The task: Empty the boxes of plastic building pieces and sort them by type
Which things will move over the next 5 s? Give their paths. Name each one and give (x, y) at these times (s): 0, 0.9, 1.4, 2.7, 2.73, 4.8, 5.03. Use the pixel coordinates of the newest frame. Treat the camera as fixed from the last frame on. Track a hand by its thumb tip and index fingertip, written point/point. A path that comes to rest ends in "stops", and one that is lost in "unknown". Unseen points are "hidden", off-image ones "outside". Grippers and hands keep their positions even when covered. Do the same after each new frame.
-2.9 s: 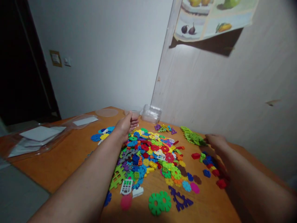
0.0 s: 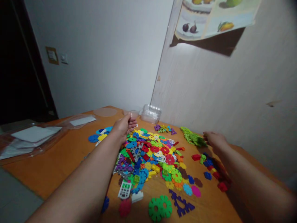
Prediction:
gray triangle piece: (136, 151) (138, 153) (171, 131) hidden hidden hidden hidden

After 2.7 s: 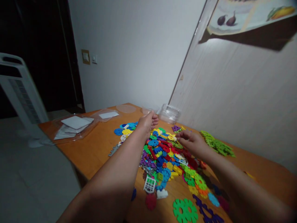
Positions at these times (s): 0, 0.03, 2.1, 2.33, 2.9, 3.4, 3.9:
purple triangle piece: (147, 162) (147, 162) hidden hidden (193, 133) hidden hidden
left hand: (153, 111)/(158, 118) (153, 111)/(158, 118) (154, 111)/(158, 118) (159, 113)/(160, 119) (176, 138)/(173, 139) (173, 143)/(168, 147) (174, 130)/(172, 133)

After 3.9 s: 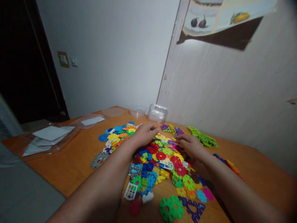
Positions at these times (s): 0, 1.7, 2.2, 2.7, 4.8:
left hand: (159, 130)/(158, 133) (144, 94)/(150, 103) (123, 110)/(123, 119) (121, 138)/(121, 138) (168, 121)/(164, 122)
right hand: (179, 141)/(174, 140) (190, 195)/(182, 182) unknown

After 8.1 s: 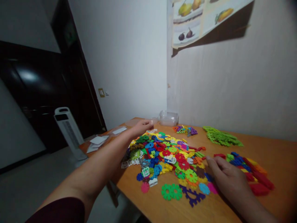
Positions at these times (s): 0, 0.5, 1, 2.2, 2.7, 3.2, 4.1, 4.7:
lime green square grid piece: (136, 155) (136, 155) (136, 152) (205, 125) (210, 128) (214, 131) hidden hidden
gray square grid piece: (126, 162) (126, 162) (126, 162) (126, 162) (126, 162) (126, 162) (126, 162) (125, 154)
left hand: (155, 125)/(152, 130) (135, 158)/(132, 142) (139, 156)/(141, 148) (204, 125)/(203, 126) unknown

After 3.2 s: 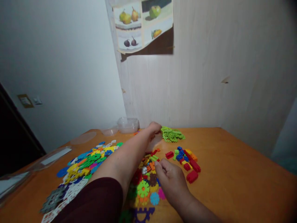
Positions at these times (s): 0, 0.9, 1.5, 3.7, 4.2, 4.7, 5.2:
gray square grid piece: (54, 199) (54, 199) (56, 198) (171, 134) stops
left hand: (166, 126)/(164, 126) (83, 160)/(86, 161) (62, 207)/(67, 186) unknown
right hand: (157, 163)/(162, 175) (157, 167)/(158, 164) (159, 167)/(161, 166) (160, 163)/(158, 168) (158, 164)/(162, 173) (159, 167)/(163, 169) (159, 167)/(163, 169)

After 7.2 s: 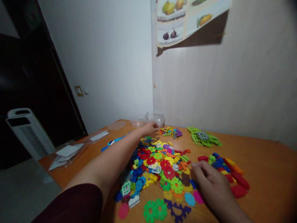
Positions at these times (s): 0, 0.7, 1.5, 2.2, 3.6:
left hand: (158, 131)/(158, 131) (114, 145)/(115, 145) (120, 148)/(124, 146) (123, 159)/(125, 157) (138, 146)/(139, 145)
right hand: (193, 165)/(196, 178) (193, 168)/(195, 173) (193, 168)/(195, 172) (193, 167)/(194, 172) (222, 159)/(221, 158)

